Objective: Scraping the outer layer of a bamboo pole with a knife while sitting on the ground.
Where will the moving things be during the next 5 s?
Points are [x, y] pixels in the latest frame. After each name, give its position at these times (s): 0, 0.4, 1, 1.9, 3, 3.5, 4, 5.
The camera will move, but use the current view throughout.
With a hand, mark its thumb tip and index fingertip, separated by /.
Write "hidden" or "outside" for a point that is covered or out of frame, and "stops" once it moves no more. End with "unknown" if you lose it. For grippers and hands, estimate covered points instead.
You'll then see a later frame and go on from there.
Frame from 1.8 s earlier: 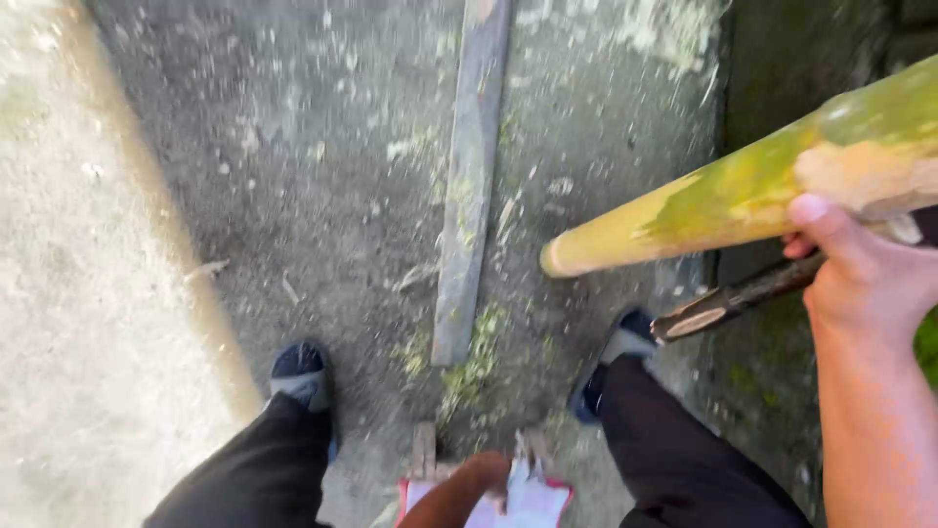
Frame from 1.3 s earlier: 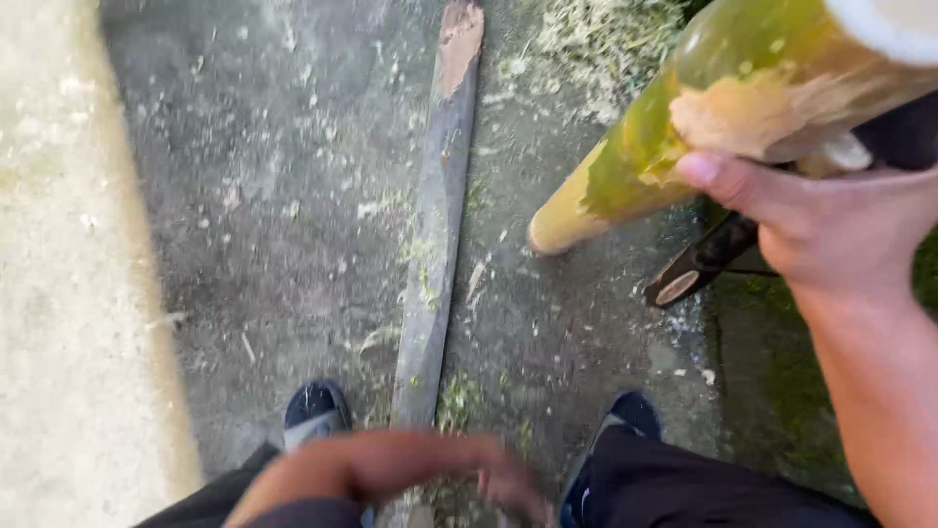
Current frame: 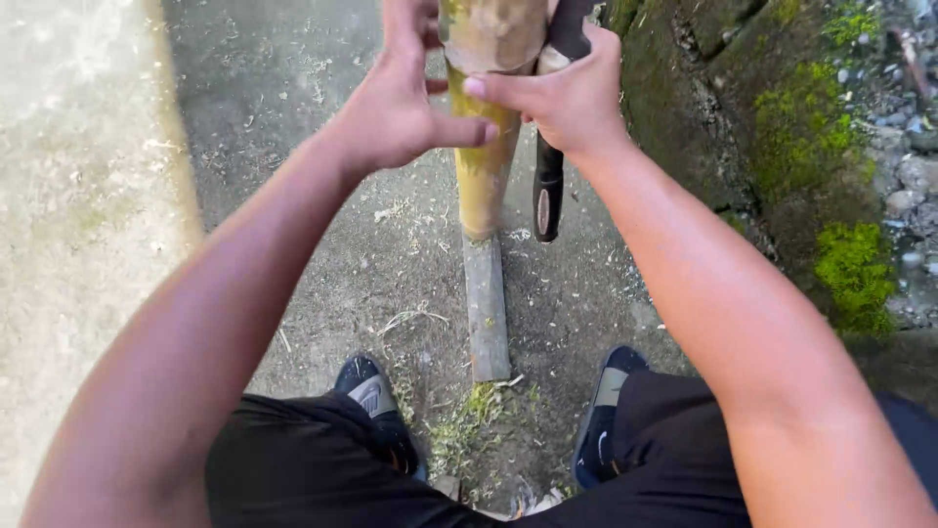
bamboo pole: [487, 103] [500, 212] [519, 367] [471, 319] [505, 282] [461, 341] [465, 377] [466, 347]
long knife with black handle: [554, 95] [581, 173] [547, 278] [555, 228] [529, 286] [557, 186] [573, 241] [608, 357]
right hand: [470, 82]/[492, 22] [561, 123]/[538, 119] [523, 245]/[529, 268] [547, 236]/[578, 253] [521, 295]/[544, 305] [545, 205]/[571, 226] unknown

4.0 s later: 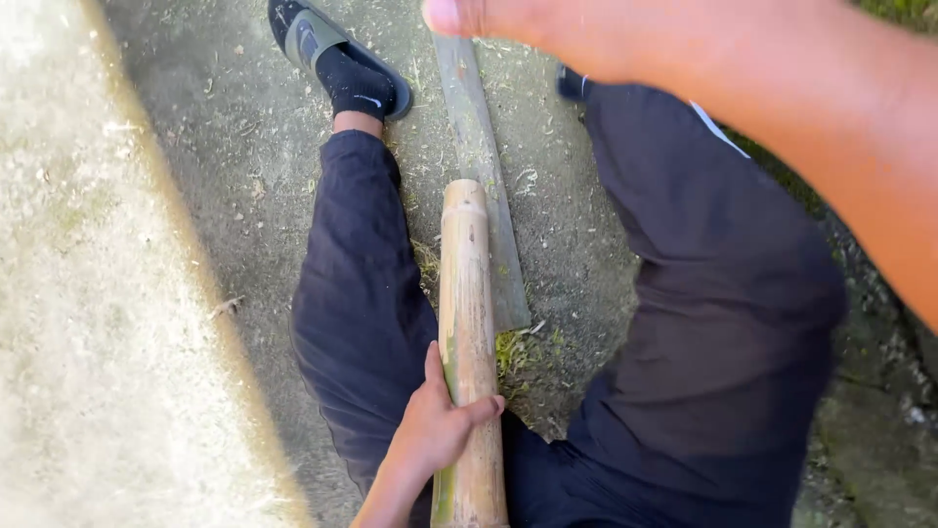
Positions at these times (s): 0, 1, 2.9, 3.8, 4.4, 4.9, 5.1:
bamboo pole: [467, 352] [463, 334] [476, 369] [493, 349] [475, 367] [478, 387] [478, 392]
long knife with black handle: [570, 186] [619, 310] hidden [556, 225] [565, 241] [545, 229] [543, 222]
left hand: [497, 403]/[426, 343] [494, 376]/[425, 331] [501, 321]/[438, 281] [524, 265]/[473, 206] [496, 263]/[439, 221] [496, 273]/[444, 235] [498, 278]/[441, 235]

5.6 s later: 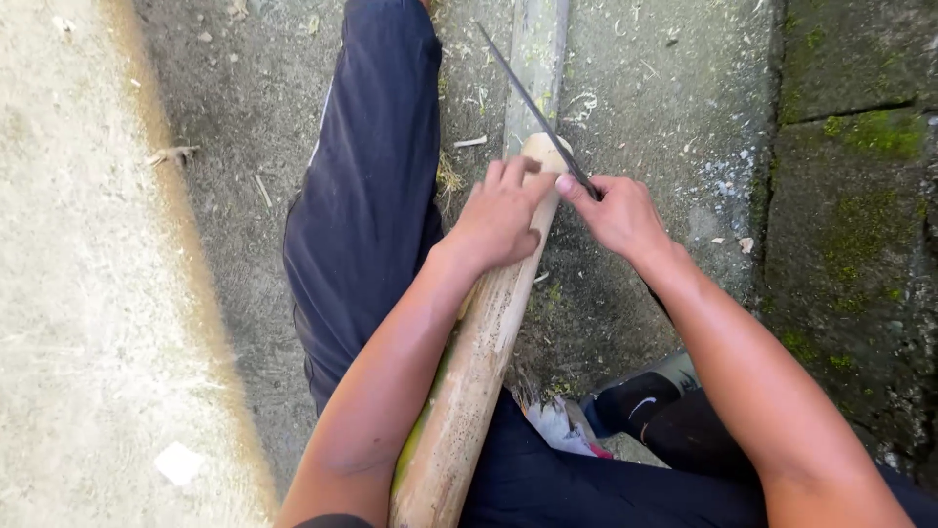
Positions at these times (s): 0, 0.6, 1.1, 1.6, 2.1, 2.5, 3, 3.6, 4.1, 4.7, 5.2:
bamboo pole: [481, 337] [459, 343] [452, 334] [466, 313] [471, 300] stops
long knife with black handle: [586, 185] [586, 188] [580, 164] [580, 156] [589, 246] [601, 316] [601, 286] [614, 250] [604, 281] [609, 231] [595, 311]
left hand: [532, 237]/[541, 172] [517, 279]/[484, 187] [513, 264]/[475, 184] [525, 198]/[490, 155] [488, 150]/[479, 141] [500, 253]/[469, 258] [510, 217]/[480, 227] [535, 188]/[501, 190] [530, 225]/[496, 228] [539, 164]/[505, 165] [511, 260]/[473, 272]
right hand: [560, 185]/[582, 204] [552, 179]/[562, 183] [547, 166]/[557, 172] [548, 159]/[576, 177] [557, 247]/[607, 273] [547, 334]/[597, 324] [549, 304]/[595, 294] [566, 259]/[616, 269] [557, 302]/[599, 294] [564, 241]/[605, 251] [549, 337]/[595, 321]

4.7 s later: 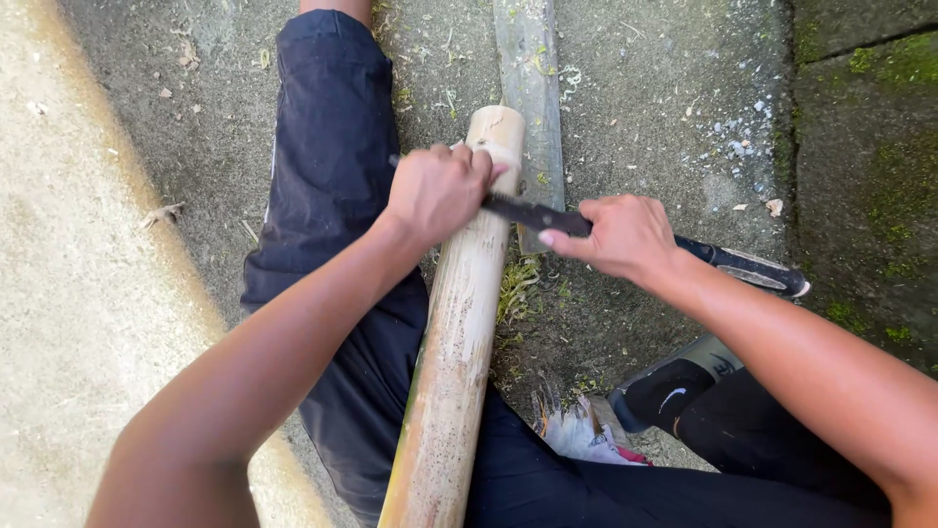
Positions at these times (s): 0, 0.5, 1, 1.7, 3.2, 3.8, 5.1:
long knife with black handle: [594, 229] [579, 331] [580, 283] [571, 336] [582, 280] [588, 278] [579, 286]
left hand: [502, 169]/[468, 175] [475, 293]/[434, 313] [474, 236]/[441, 251] [478, 309]/[439, 334] [493, 230]/[459, 247] [499, 220]/[465, 236] [513, 238]/[476, 253]
right hand: [545, 247]/[597, 246] [534, 363]/[589, 333] [529, 308]/[585, 291] [536, 374]/[585, 337] [543, 309]/[589, 287] [547, 301]/[591, 288] [547, 315]/[587, 294]

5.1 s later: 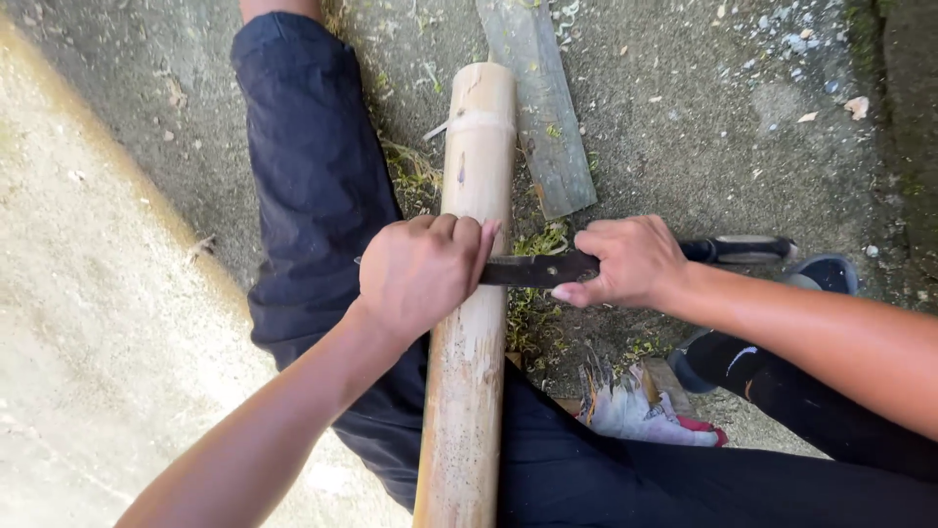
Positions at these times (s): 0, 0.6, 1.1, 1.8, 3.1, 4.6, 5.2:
bamboo pole: [471, 296] [471, 296] [471, 296] [471, 296] [471, 296] [439, 364] [492, 334]
long knife with black handle: [586, 264] [597, 271] [606, 261] [600, 223] [617, 224] [580, 133] [692, 129]
gray wooden plank: [533, 70] [533, 70] [533, 70] [533, 70] [533, 70] outside outside
left hand: [492, 230]/[455, 254] [462, 223]/[433, 252] [455, 216]/[429, 241] [463, 189]/[433, 208] [468, 177]/[439, 192] [453, 306]/[398, 229] [526, 261]/[449, 188]
right hand: [558, 298]/[607, 263] [549, 300]/[606, 269] [547, 294]/[609, 262] [543, 264]/[605, 237] [543, 252]/[611, 234] [506, 145]/[575, 127] [599, 62]/[654, 76]

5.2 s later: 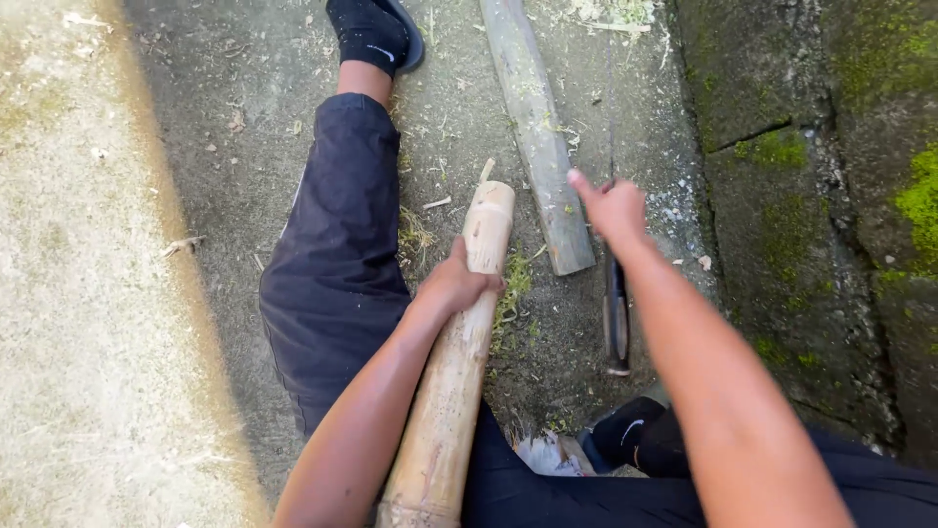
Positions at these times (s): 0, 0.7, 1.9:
bamboo pole: [456, 355] [467, 328] [471, 332]
long knife with black handle: [616, 235] [562, 302] [599, 287]
left hand: [501, 290]/[452, 234] [483, 335]/[454, 320] [491, 237]/[464, 257]
right hand: [567, 181]/[596, 200] [527, 313]/[566, 323] [542, 302]/[591, 309]

